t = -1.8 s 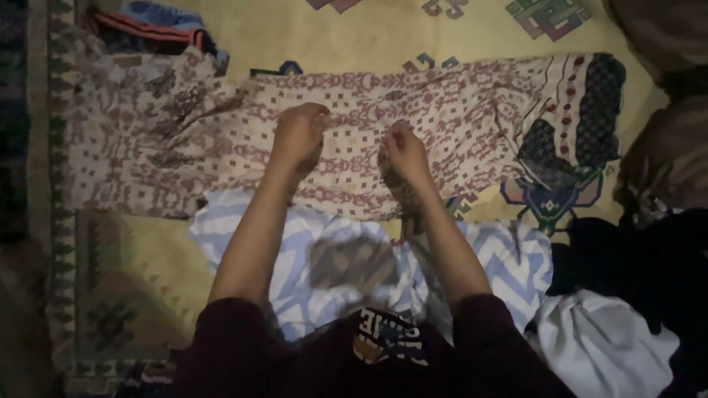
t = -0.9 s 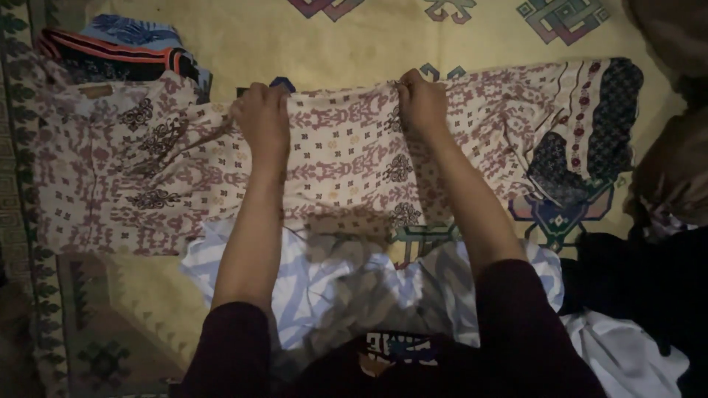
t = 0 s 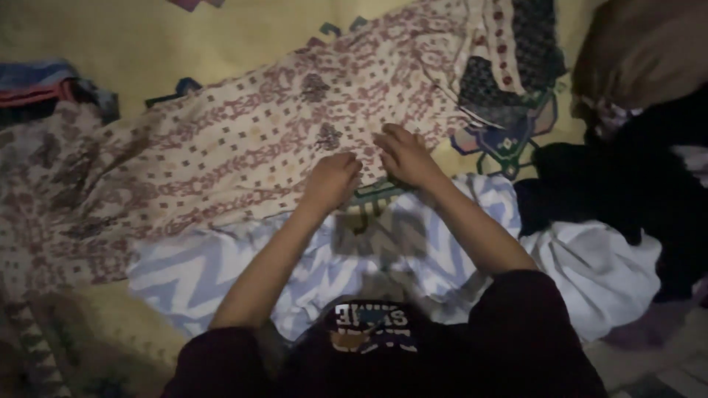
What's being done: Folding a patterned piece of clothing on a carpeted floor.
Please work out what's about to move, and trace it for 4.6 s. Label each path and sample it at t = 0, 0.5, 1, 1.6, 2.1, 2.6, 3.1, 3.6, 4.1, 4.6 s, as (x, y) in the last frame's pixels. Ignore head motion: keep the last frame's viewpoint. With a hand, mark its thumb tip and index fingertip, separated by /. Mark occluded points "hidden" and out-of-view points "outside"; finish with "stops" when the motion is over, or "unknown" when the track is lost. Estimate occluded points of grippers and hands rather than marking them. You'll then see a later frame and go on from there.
cream and maroon patterned trousers with dark cuffs: (304, 135) (299, 129) (299, 123) (304, 115) (311, 111) (321, 111) (323, 116) (330, 108) (317, 110) (319, 119)
left hand: (358, 179)/(359, 168) (376, 182)/(369, 158) (368, 178)/(365, 161) (364, 176)/(365, 159) (335, 183)/(339, 158) (345, 196)/(351, 164) (374, 114)/(373, 100) (342, 44)/(335, 34) (326, 30)/(312, 16) (348, 153)/(335, 126)
right hand: (384, 155)/(380, 136) (468, 117)/(490, 97) (554, 41)/(553, 59) (543, 52)/(542, 57) (549, 73)/(545, 81) (602, 32)/(586, 15) (479, 57)/(487, 42) outside outside (374, 129)/(368, 100)

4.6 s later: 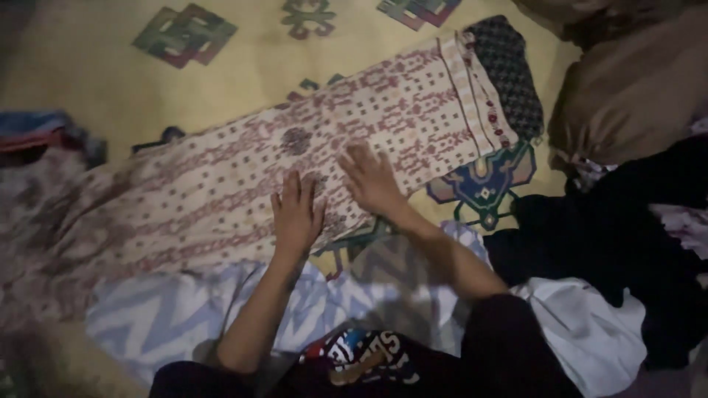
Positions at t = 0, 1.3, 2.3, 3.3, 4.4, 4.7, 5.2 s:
cream and maroon patterned trousers with dark cuffs: (293, 171) (275, 214) (277, 182) (280, 202) (260, 207) (252, 200) (259, 201)
left hand: (321, 203)/(309, 178) (271, 269)/(248, 228) (221, 154)/(204, 144) (188, 213)/(165, 189) (108, 255)/(93, 250) (44, 300)/outside (55, 265)/(19, 267)
right hand: (347, 180)/(341, 153) (308, 224)/(304, 202) (316, 109)/(315, 94) (328, 166)/(328, 142) (279, 225)/(286, 197) (227, 254)/(217, 231) (222, 257)/(215, 230)

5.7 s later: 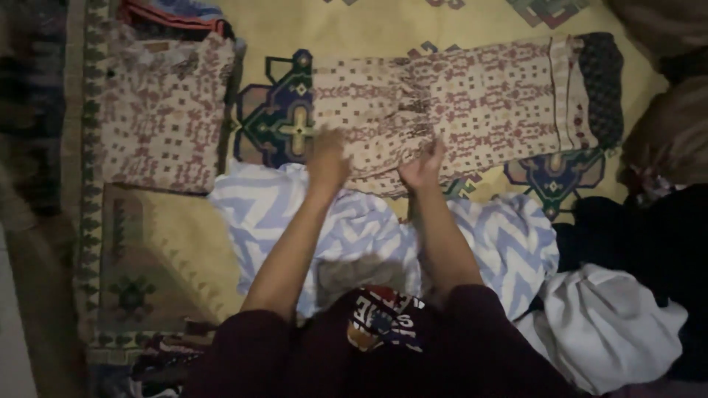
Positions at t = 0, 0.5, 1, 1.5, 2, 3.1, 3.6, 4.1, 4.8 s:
cream and maroon patterned trousers with dark cuffs: (454, 111) (456, 108) (460, 122) (470, 119) (471, 126) stops
left hand: (349, 161)/(340, 129) (332, 164)/(334, 149) (350, 193)/(347, 186) (331, 172)/(329, 169) (339, 157)/(339, 164) (362, 164)/(356, 171) (358, 168)/(354, 158) (354, 168)/(346, 155) (354, 169)/(338, 154)
right hand: (443, 132)/(411, 119) (427, 105)/(414, 98) (449, 134)/(437, 126) (380, 183)/(382, 178) (357, 204)/(354, 198) (358, 191)/(364, 184) (354, 201)/(362, 199) (370, 203)/(371, 197) (374, 194)/(375, 179)

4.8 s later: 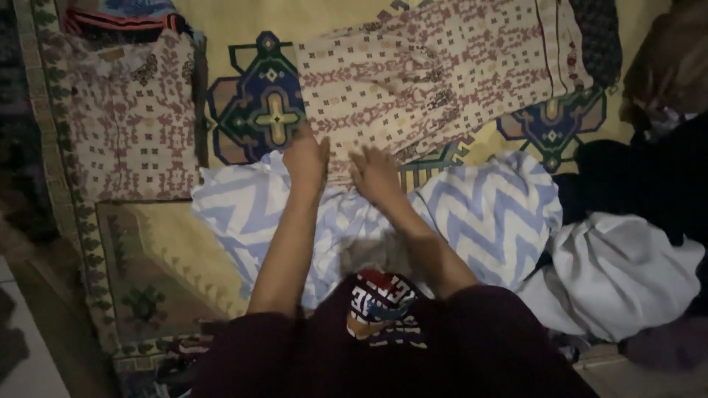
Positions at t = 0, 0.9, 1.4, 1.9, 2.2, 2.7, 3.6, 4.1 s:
cream and maroon patterned trousers with dark cuffs: (451, 80) (448, 56) (449, 69) (450, 50) (452, 60) (451, 69) (451, 85) (452, 84)
left hand: (330, 145)/(311, 132) (354, 164)/(337, 104) (338, 93)/(335, 59) (343, 86)/(324, 42) (359, 125)/(346, 93) (320, 132)/(303, 119) (326, 142)/(325, 133) (336, 147)/(331, 135)
right hand: (354, 168)/(352, 152) (395, 96)/(396, 68) (335, 78)/(332, 61) (401, 38)/(422, 9) (364, 111)/(364, 84) (390, 133)/(410, 95) (356, 172)/(359, 157) (344, 185)/(346, 177)

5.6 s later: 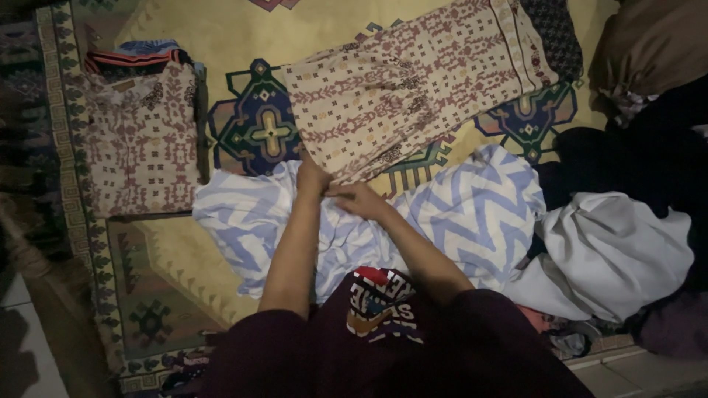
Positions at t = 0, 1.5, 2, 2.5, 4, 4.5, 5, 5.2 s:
cream and maroon patterned trousers with dark cuffs: (426, 88) (429, 73) (429, 67) (422, 69) (418, 90) (418, 101) (436, 101) (433, 107)
left hand: (334, 168)/(302, 141) (345, 145)/(329, 104) (345, 134)/(328, 105) (329, 96)/(311, 63) (328, 171)/(308, 137) (321, 163)/(320, 156) (322, 149)/(330, 146) (316, 141)/(329, 137)
right hand: (334, 198)/(326, 192) (338, 123)/(332, 102) (379, 67)/(389, 46) (356, 56)/(357, 33) (348, 183)/(338, 161) (344, 210)/(338, 171) (353, 206)/(342, 178) (356, 228)/(349, 198)

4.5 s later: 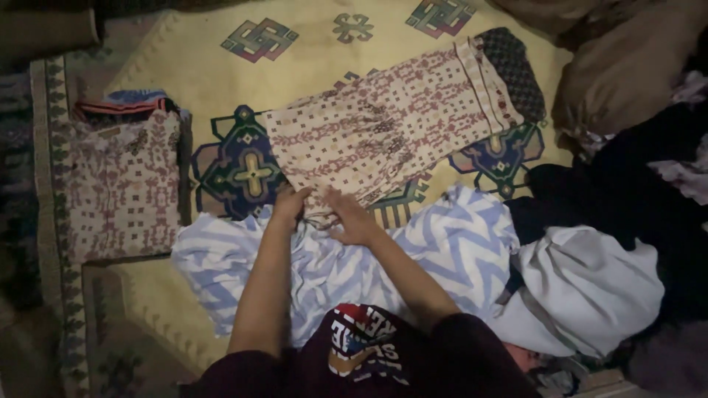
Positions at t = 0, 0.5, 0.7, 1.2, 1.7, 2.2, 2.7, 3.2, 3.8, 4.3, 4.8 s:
cream and maroon patterned trousers with dark cuffs: (400, 127) (417, 127) (415, 132) (393, 143) (414, 116) (408, 107) (403, 107) (411, 113) (411, 116) (401, 129) (406, 118)
left hand: (310, 186)/(308, 180) (310, 172)/(318, 170) (304, 166)/(317, 162) (255, 153)/(274, 140) (318, 81)/(323, 76) (340, 111)/(326, 108) (345, 138)/(336, 134) (332, 152)/(332, 146) (366, 174)/(351, 160) (348, 188)/(330, 174) (399, 111)/(400, 101)
right hand: (331, 231)/(326, 192) (340, 226)/(329, 199) (342, 247)/(335, 217) (330, 238)/(323, 237) (401, 143)/(381, 140) (430, 138)/(424, 133) (423, 146)/(420, 142) (436, 144)/(431, 131) (434, 147)/(427, 144) (435, 152)/(432, 155) (414, 157)/(416, 148)

